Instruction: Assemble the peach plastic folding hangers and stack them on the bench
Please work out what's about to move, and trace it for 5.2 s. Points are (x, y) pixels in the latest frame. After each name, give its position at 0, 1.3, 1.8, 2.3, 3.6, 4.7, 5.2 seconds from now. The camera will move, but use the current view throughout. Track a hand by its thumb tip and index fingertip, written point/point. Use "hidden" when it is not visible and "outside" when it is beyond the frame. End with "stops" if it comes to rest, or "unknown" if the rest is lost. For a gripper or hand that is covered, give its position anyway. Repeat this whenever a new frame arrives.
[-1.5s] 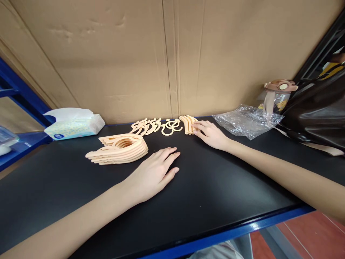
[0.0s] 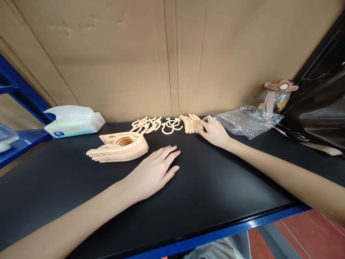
peach curved hanger arm: hidden (198, 119) (203, 121) (198, 110) (183, 148) (176, 146) (177, 145)
peach curved hanger arm: hidden (197, 121) (203, 122) (197, 113) (183, 151) (177, 149) (178, 149)
left hand: (178, 168)/(181, 153) (178, 167)/(181, 153) (178, 168)/(181, 153) (177, 167)/(180, 150) (167, 157)/(175, 151) (169, 159)/(174, 150) (170, 161)/(174, 150)
right hand: (197, 129)/(196, 123) (197, 128)/(197, 125) (207, 126)/(208, 120) (209, 119)/(207, 111) (187, 152)/(183, 149) (175, 127)/(178, 130) (175, 131)/(176, 133)

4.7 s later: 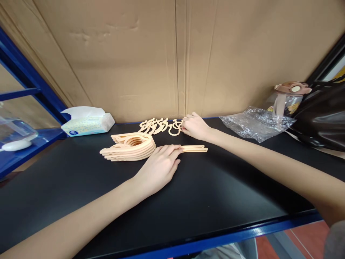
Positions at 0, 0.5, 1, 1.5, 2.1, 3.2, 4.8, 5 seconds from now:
peach hanger hook: hidden (174, 143) (177, 145) (186, 143) (185, 164) (183, 182) (183, 176) (183, 176)
left hand: (179, 159)/(184, 151) (180, 161)/(184, 150) (179, 160)/(184, 153) (180, 161)/(184, 156) (182, 152)/(185, 135) (183, 167)/(185, 161) (153, 132)/(148, 128) (152, 132)/(144, 128)
right hand: (183, 128)/(186, 131) (184, 133)/(185, 135) (187, 143)/(184, 144) (197, 144)/(196, 145) (194, 170)/(192, 172) (190, 185)/(194, 186) (193, 183)/(193, 180) (193, 183)/(193, 181)

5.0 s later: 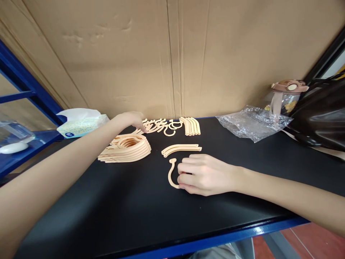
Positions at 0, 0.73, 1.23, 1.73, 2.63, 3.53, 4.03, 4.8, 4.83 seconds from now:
pair of peach hanger clip pieces: hidden hidden (139, 128) (174, 126) (174, 160) (174, 156) (175, 155) (180, 157) (180, 157)
right hand: (181, 186)/(183, 183) (181, 186)/(183, 183) (180, 186)/(183, 183) (191, 143)/(188, 127) (185, 151)/(181, 151) (182, 153)/(180, 149) (182, 154)/(178, 148) (185, 156)/(181, 153) (186, 156)/(182, 154)

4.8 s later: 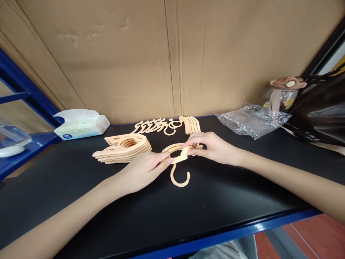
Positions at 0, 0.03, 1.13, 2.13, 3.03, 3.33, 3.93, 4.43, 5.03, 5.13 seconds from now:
peach hanger hook: (177, 178) (177, 178) (177, 179) (177, 179) (172, 185) (174, 184) (170, 158) (177, 148) (191, 128) (192, 127)
pair of peach hanger clip pieces: (182, 155) (182, 155) (204, 154) (203, 155) hidden hidden hidden (199, 157) stops
left hand: (174, 160)/(163, 171) (174, 160)/(163, 171) (173, 169)/(176, 166) (172, 167)/(172, 168) (163, 179)/(159, 185) (169, 176)/(165, 180) (174, 152)/(170, 160) (169, 151)/(171, 156) (168, 156)/(166, 152) (168, 155)/(166, 152)
right hand: (188, 153)/(183, 151) (188, 154)/(184, 152) (209, 151)/(207, 151) (209, 151)/(207, 153) (189, 160)/(183, 154) (183, 168)/(179, 162) (187, 157)/(190, 157) (189, 152)/(187, 150) (191, 140)/(187, 145) (191, 139)/(187, 145)

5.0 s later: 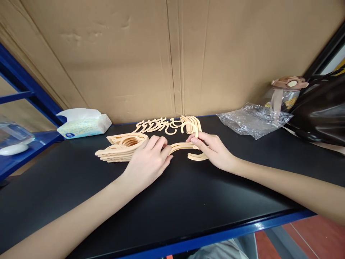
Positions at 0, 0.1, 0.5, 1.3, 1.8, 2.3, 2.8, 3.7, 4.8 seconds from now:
peach curved hanger arm: (182, 144) (182, 144) (181, 144) (181, 141) (177, 154) (175, 170) (158, 175) (171, 163) (178, 160)
peach hanger hook: (193, 127) (193, 127) (197, 126) (210, 118) (196, 132) (191, 139) (190, 140) (189, 141) (191, 137)
left hand: (170, 155)/(168, 151) (169, 154)/(167, 152) (169, 154)/(166, 152) (161, 141)/(157, 138) (164, 137)/(164, 139) (171, 142)/(171, 145) (173, 146)/(174, 150) (170, 168)/(167, 174) (177, 166)/(174, 168)
right hand: (192, 139)/(188, 145) (192, 138)/(188, 144) (197, 133)/(195, 139) (203, 127)/(201, 127) (189, 144)/(188, 145) (187, 151)/(185, 133) (189, 149)/(183, 133) (187, 150)/(183, 135) (191, 144)/(184, 133)

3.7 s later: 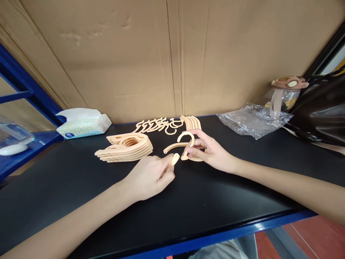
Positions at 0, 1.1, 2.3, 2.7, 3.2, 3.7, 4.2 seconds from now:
peach curved hanger arm: (171, 163) (178, 161) (178, 165) (178, 165) (178, 167) (178, 166) (178, 163)
left hand: (170, 168)/(168, 175) (178, 166)/(174, 168) (178, 169)/(172, 173) (178, 169)/(173, 171) (178, 170)/(173, 173) (178, 169)/(174, 171) (179, 167)/(177, 166)
right hand: (187, 151)/(184, 135) (191, 144)/(185, 133) (189, 146)/(189, 146) (188, 147)/(188, 146) (188, 149)/(190, 147) (187, 149)/(192, 147) (187, 147)/(191, 141)

